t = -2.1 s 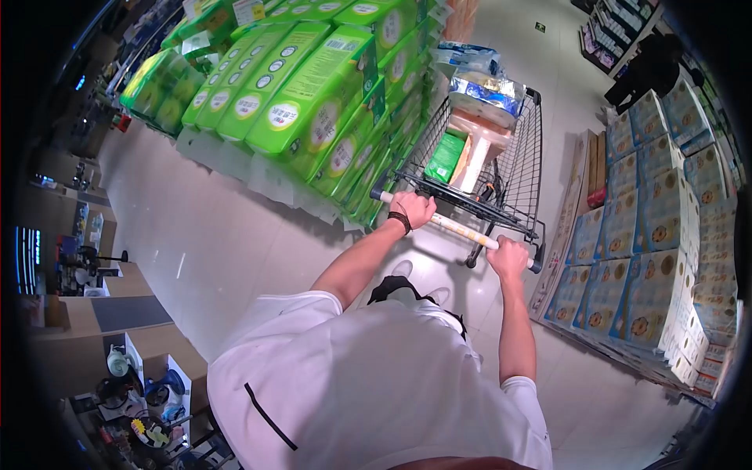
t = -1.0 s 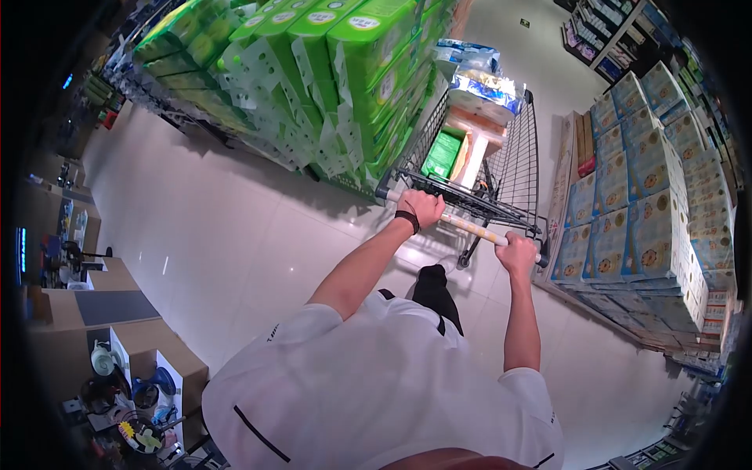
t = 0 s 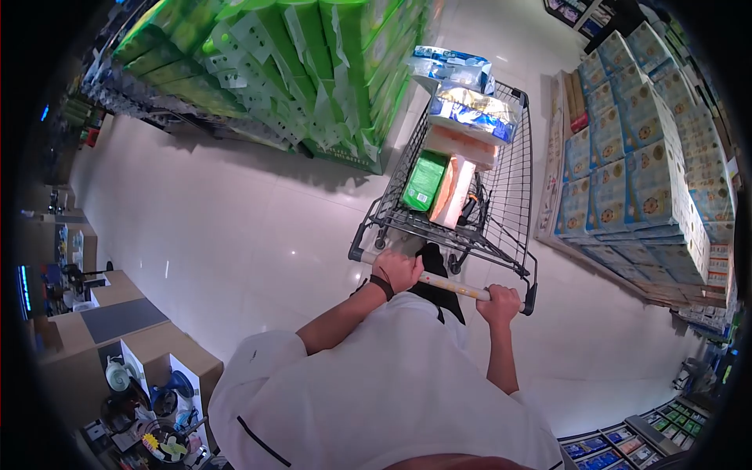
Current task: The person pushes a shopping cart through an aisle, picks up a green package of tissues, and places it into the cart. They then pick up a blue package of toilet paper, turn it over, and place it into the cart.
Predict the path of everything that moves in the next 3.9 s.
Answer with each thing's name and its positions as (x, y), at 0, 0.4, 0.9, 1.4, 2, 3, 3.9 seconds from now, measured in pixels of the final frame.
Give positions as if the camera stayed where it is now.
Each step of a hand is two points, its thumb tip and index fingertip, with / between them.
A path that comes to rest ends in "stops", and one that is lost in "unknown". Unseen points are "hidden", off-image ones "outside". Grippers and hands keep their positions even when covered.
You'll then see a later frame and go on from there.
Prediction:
black wire shopping cart: (461, 194) (470, 178) (479, 147) (491, 116) (497, 95) (497, 60) (504, 21)
green tissue package: (424, 181) (424, 181) (424, 181) (424, 181) (464, 97) (469, 41) (472, 2)
left hand: (419, 260)/(408, 269) (432, 242)/(419, 254) (449, 211)/(438, 222) (464, 143)/(462, 151) (460, 110)/(449, 90) (471, 57)/(457, 31) (487, 33)/(481, 26)
right hand: (485, 294)/(488, 295) (494, 276)/(497, 278) (514, 244)/(516, 244) (523, 199)/(526, 200) (523, 171)/(527, 171) (525, 113)/(528, 114) (535, 64)/(536, 62)

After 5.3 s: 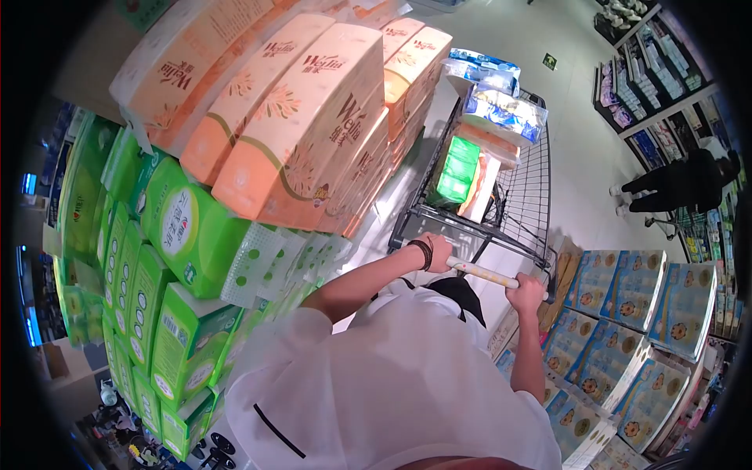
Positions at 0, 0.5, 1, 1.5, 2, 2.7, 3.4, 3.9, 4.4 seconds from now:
black wire shopping cart: (488, 190) (519, 133) (533, 90) (523, 58) (502, 29) (477, 5) outside outside outside
left hand: (447, 271)/(437, 259) (487, 204)/(474, 195) (501, 146)/(490, 142) (492, 94)/(485, 94) (479, 57)/(474, 58) (446, 19)/(444, 21) (441, 7)/(438, 11) (424, 8)/(420, 12) (401, 5)/(397, 8)
right hand: (513, 284)/(518, 286) (546, 220)/(549, 219) (568, 160)/(570, 160) (558, 117)/(560, 116) (541, 77)/(543, 76) (503, 33)/(507, 33) (481, 4)/(483, 1) outside outside

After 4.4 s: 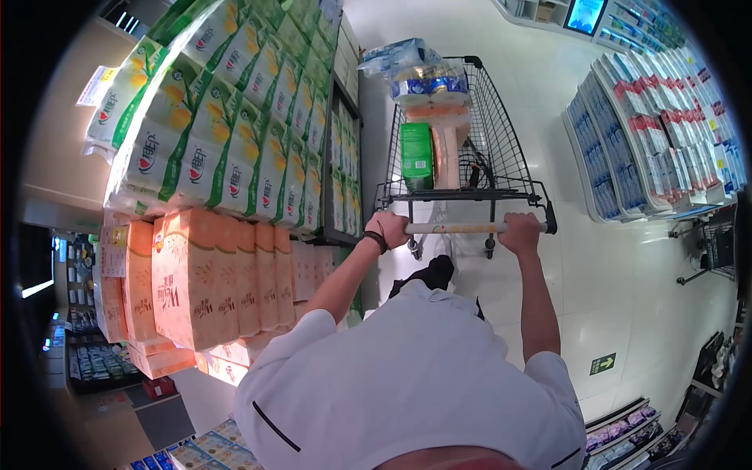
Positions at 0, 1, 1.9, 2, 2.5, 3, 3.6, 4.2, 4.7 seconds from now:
black wire shopping cart: (458, 155) (434, 75) (423, 24) (426, 33) (426, 33) (426, 33) (426, 33) (426, 33) (433, 33)
green tissue package: (416, 153) (399, 83) (374, 14) (366, 8) outside outside outside outside outside
left hand: (408, 234)/(403, 228) (414, 100)/(385, 86) (366, 21)/(339, 15) (354, 15)/(330, 14) (371, 2)/(342, 10) (342, 8)/(325, 11) outside outside outside/(411, 2)
right hand: (504, 230)/(508, 226) (481, 131)/(482, 128) (443, 48)/(444, 49) (433, 44)/(432, 45) (398, 3)/(392, 12) outside outside outside outside

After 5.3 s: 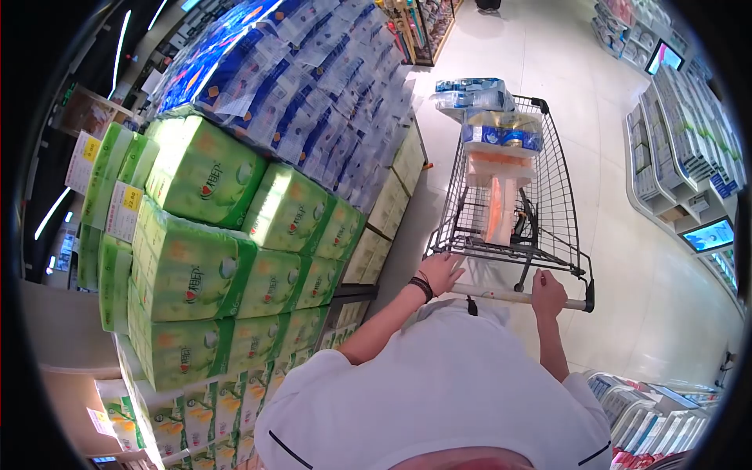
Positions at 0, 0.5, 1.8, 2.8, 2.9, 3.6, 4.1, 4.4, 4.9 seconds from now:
black wire shopping cart: (509, 206) (508, 172) (501, 105) (464, 84) (459, 82) (435, 71) (419, 70) (408, 67) (399, 71)
left hand: (463, 271)/(458, 258) (463, 204)/(451, 208) (478, 95)/(473, 98) (466, 64)/(460, 68) (463, 59)/(456, 63) (440, 43)/(436, 47) (430, 34)/(427, 39) (422, 31)/(420, 36) (415, 31)/(412, 36)
right hand: (540, 271)/(540, 278) (556, 216)/(555, 223) (550, 82)/(552, 91) (510, 38)/(515, 44) (504, 34)/(510, 40) (467, 12)/(474, 17) (447, 4)/(453, 8) (434, 2)/(441, 6) (425, 3)/(431, 7)

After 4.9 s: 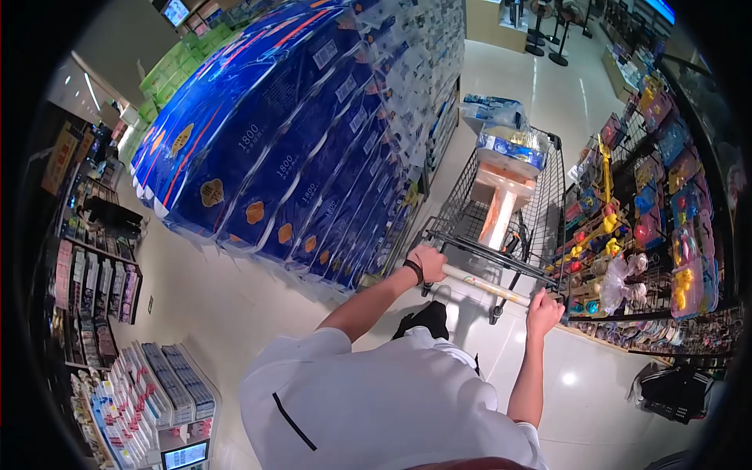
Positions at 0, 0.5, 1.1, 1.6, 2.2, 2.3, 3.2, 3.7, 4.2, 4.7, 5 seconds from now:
black wire shopping cart: (501, 217) (501, 218) (509, 192) (512, 160) (515, 140) (514, 141) (521, 129) (518, 107) (517, 90) (510, 80) (505, 76)
left hand: (443, 275)/(437, 267) (443, 269)/(438, 260) (458, 224)/(458, 219) (474, 177)/(465, 172) (489, 125)/(483, 115) (491, 124)/(486, 117) (499, 107)/(497, 105) (505, 80)/(501, 80) (506, 61)/(503, 62) (507, 50)/(502, 51) (501, 46)/(497, 47)
right hand: (543, 289)/(539, 300) (536, 276)/(538, 282) (548, 228)/(552, 231) (539, 178)/(540, 171) (549, 147)/(545, 142) (551, 145)/(546, 140) (551, 112)/(548, 108) (549, 86)/(546, 83) (546, 66)/(542, 64) (540, 54)/(536, 52) (533, 48)/(528, 47)

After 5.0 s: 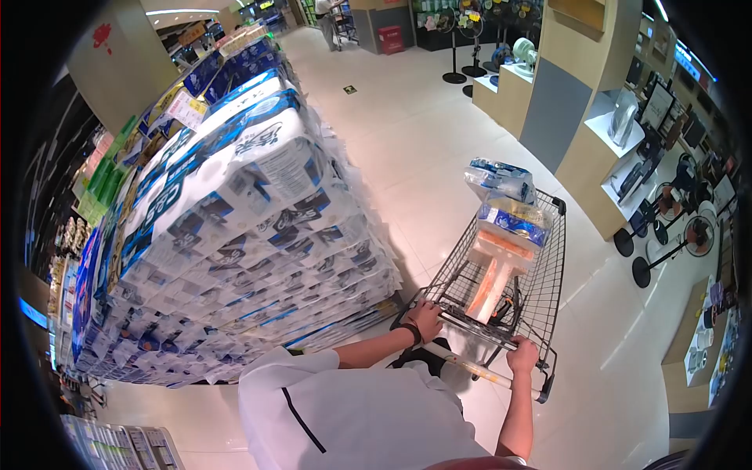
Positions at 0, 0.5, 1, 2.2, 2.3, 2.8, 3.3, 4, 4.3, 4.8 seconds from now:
black wire shopping cart: (497, 291) (496, 264) (487, 237) (454, 199) (448, 196) (425, 170) stops
blue and white toilet paper package: (501, 180) (501, 180) (501, 180) (405, 77) (401, 74) (387, 66) (390, 66) (381, 18) (378, 5) outside
left hand: (440, 322)/(438, 312) (453, 287)/(449, 276) (449, 248)/(446, 235) (410, 187)/(405, 189) (403, 183)/(399, 184) (380, 134)/(372, 133) (373, 85)/(379, 95) (385, 33)/(369, 38) (383, 7)/(355, 3) outside
right hand: (515, 353)/(513, 341) (528, 298)/(524, 289) (522, 249)/(519, 237) (424, 107)/(415, 93) (419, 105)/(411, 90) (405, 97)/(401, 82) (397, 77)/(400, 80) (396, 33)/(402, 30) (395, 6)/(404, 0) outside

